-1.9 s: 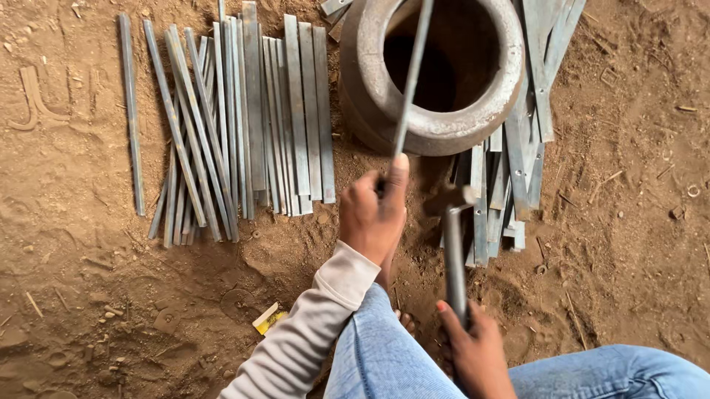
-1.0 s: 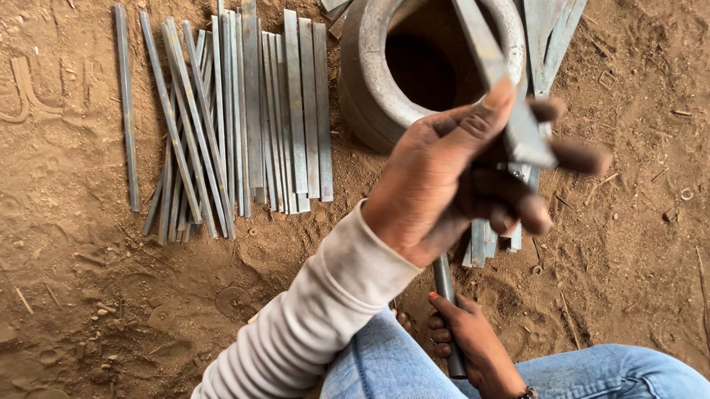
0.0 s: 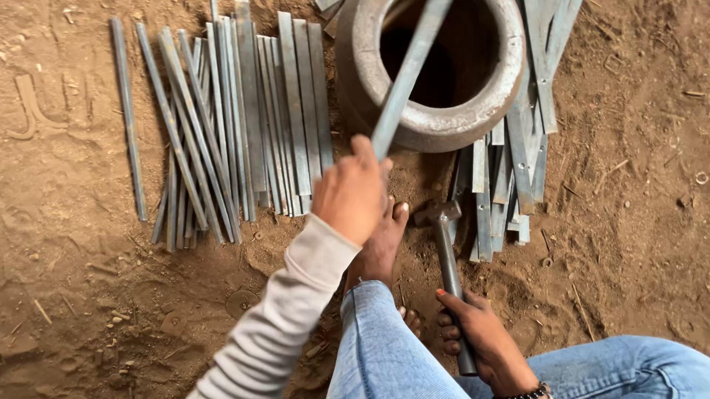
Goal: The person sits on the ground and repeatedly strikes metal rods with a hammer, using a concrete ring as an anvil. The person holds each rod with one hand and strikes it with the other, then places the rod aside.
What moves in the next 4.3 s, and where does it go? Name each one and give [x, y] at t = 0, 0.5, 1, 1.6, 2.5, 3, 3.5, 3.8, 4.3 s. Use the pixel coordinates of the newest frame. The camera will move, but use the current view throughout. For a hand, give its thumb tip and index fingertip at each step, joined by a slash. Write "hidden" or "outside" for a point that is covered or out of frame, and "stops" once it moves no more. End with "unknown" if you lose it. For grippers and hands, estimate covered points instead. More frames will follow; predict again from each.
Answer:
metal-handled hammer: [449, 277] [451, 280] [448, 279] [444, 281] [479, 80] [491, 252] [451, 273] [451, 278] [451, 262]
flat steel strip: [413, 67] [441, 81] [481, 48] [476, 50] [401, 68] [383, 84] [453, 73] [479, 49] [499, 36]
left hand: [385, 168]/[364, 171] [424, 169]/[462, 180] [477, 94]/[516, 131] [487, 92]/[524, 158] [380, 173]/[371, 174] [375, 192]/[356, 190] [456, 150]/[482, 192] [492, 100]/[512, 165] [525, 156]/[523, 132]
right hand: [441, 295]/[445, 301] [439, 297]/[444, 302] [436, 297]/[441, 304] [433, 298]/[437, 305] [486, 137]/[486, 136] [467, 284]/[463, 299] [439, 280]/[446, 293] stops

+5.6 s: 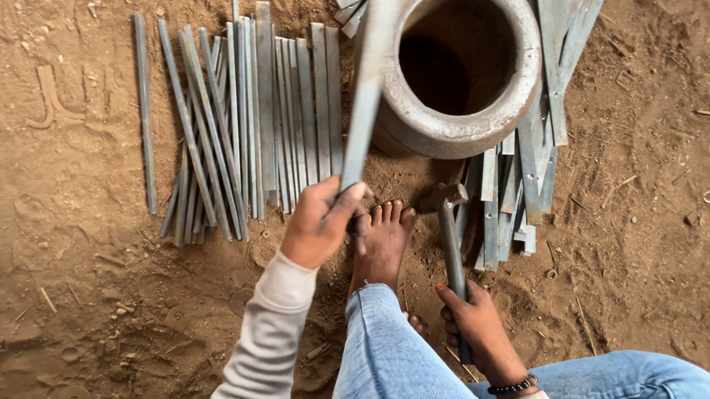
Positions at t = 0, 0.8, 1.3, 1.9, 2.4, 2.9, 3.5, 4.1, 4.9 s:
metal-handled hammer: [454, 264] [450, 278] [480, 260] [580, 88] [458, 254] [457, 269] [458, 278] [529, 245] [613, 153]
flat steel strip: [367, 89] [516, 63] [438, 82] [423, 80] [416, 99] [452, 118] [490, 73] [443, 94] [436, 76]
left hand: [360, 191]/[368, 199] [522, 92]/[537, 177] [423, 153]/[421, 192] [408, 152]/[415, 180] [386, 196]/[374, 196] [445, 185]/[477, 197] [515, 98]/[534, 178] [417, 169]/[412, 211] [416, 133]/[421, 163]
right hand: [437, 287]/[447, 296] [433, 289]/[441, 298] [464, 305]/[464, 310] [509, 170]/[515, 171] [447, 289]/[450, 304] [447, 284]/[451, 298] [444, 284]/[447, 297] [493, 311]/[487, 308] [516, 206]/[512, 199]

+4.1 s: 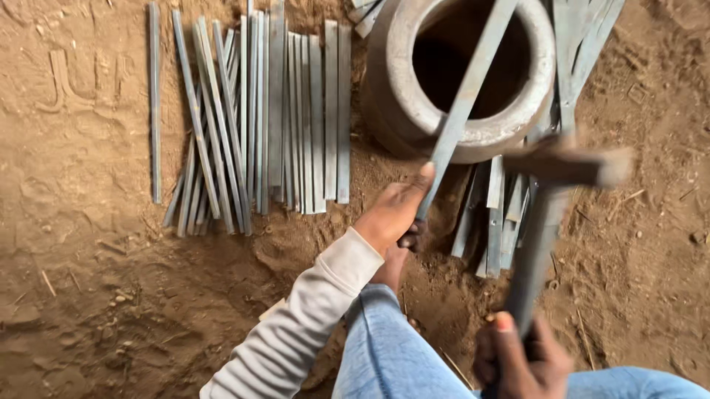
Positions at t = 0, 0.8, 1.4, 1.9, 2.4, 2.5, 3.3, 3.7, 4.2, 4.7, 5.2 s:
metal-handled hammer: [536, 249] [633, 161] [468, 284] [459, 289] [461, 291] [461, 291] [460, 291] [480, 279] [548, 92] [464, 289] [457, 293]
flat steel strip: [469, 91] [458, 73] [423, 58] [460, 89] [448, 100] [482, 101] [560, 57] [479, 82] [470, 76] [506, 77] [549, 57]
left hand: [428, 167]/[419, 209] [429, 132]/[432, 162] [362, 108]/[344, 93] [404, 132]/[383, 92] [431, 188]/[443, 196] [464, 183]/[492, 190] [568, 99]/[574, 170] [463, 167]/[462, 186] [439, 169]/[430, 195] [490, 130]/[516, 176] [546, 96]/[596, 136]
right hand: [496, 314]/[489, 310] [531, 209]/[526, 203] [454, 306]/[460, 319] [452, 308]/[456, 316] [452, 310]/[458, 316] [452, 310]/[457, 316] [449, 309]/[454, 316] [469, 315]/[464, 322] [519, 164]/[518, 170] [452, 310]/[454, 322] [449, 304]/[450, 315]

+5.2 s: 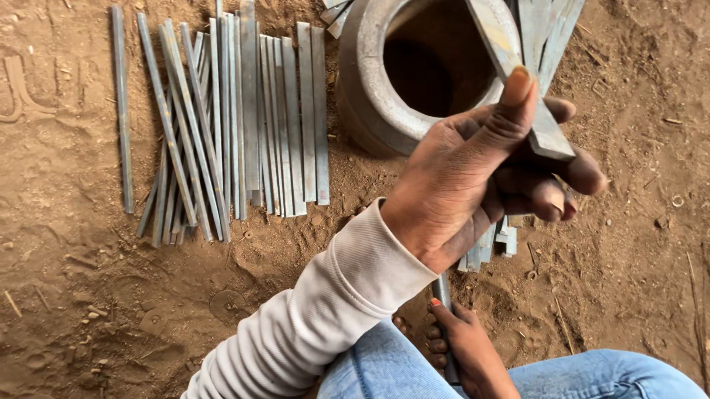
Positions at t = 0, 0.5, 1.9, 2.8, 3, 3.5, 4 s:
metal-handled hammer: [442, 290] [440, 290] [485, 267] [444, 294] [490, 255] [544, 71] [443, 287]
flat steel strip: [505, 55] [501, 56] [451, 90] [482, 61] [426, 84] [435, 75] [489, 59]
left hand: [501, 93]/[554, 130] [513, 81]/[537, 177] [448, 191]/[444, 202] [492, 130]/[475, 135] [404, 169]/[395, 185] [412, 162]/[411, 195] [509, 136]/[486, 122]
right hand: [433, 301]/[435, 312] [433, 301]/[435, 316] [460, 306]/[461, 317] [438, 305]/[437, 316] [473, 305]/[466, 314] [499, 140]/[503, 143] [434, 295]/[435, 313]

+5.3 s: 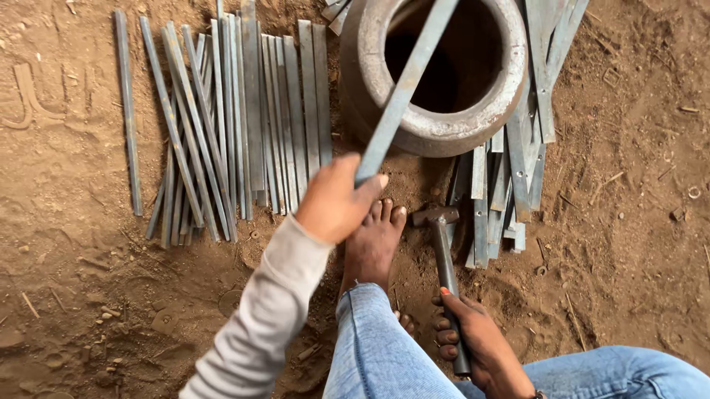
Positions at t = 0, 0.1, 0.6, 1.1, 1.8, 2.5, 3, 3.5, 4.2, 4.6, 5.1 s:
metal-handled hammer: [446, 279] [444, 278] [444, 281] [494, 243] [565, 202] [456, 283] [453, 284] [456, 278] [443, 280] [448, 280] [451, 276]
flat steel strip: [407, 83] [408, 88] [506, 49] [423, 90] [411, 84] [508, 72] [511, 55] [528, 57] [547, 3] stops
flat steel strip: [309, 109] [309, 109] [309, 109] [309, 109] [309, 109] [309, 109] [309, 109] [309, 109] [309, 109] [305, 106] [312, 141]
left hand: [382, 178]/[368, 182] [398, 184]/[406, 192] [508, 96]/[527, 155] [414, 160]/[427, 203] [397, 170]/[396, 176] [500, 123]/[547, 138] [515, 105]/[536, 176] [545, 162]/[554, 149] [323, 191]/[299, 183] [328, 186]/[312, 185] [326, 187]/[328, 185]
right hand: [446, 292]/[437, 302] [443, 293]/[435, 303] [442, 293]/[434, 303] [481, 301]/[471, 303] [510, 260]/[504, 275] [452, 295]/[445, 306] [449, 294]/[440, 304] [453, 292]/[445, 304] [439, 295]/[436, 305] [445, 301]/[439, 309] [448, 304]/[441, 313]

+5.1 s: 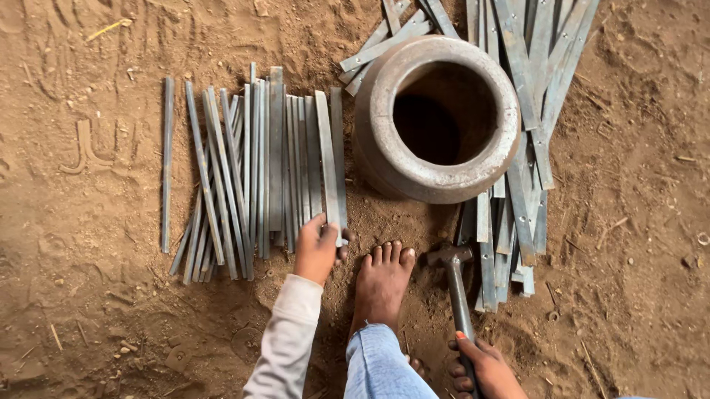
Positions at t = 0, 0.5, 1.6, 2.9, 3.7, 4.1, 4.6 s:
metal-handled hammer: [460, 310] [460, 316] [474, 299] [586, 129] [450, 308] [456, 333] [474, 288]
flat steel strip: [327, 164] [394, 146] [431, 125] [395, 114] [397, 126] [463, 99] [386, 129]
left hand: [338, 222]/[340, 220] [382, 220]/[389, 226] [418, 188]/[419, 230] [402, 205]/[403, 243] [409, 231]/[401, 216] [529, 169]/[488, 155] [406, 225]/[406, 238]
right hand: [459, 338]/[453, 348] [456, 339]/[453, 350] [469, 344]/[464, 344] [506, 211]/[504, 212] [441, 338]/[448, 347] [440, 337]/[446, 341] [463, 334]/[455, 338]

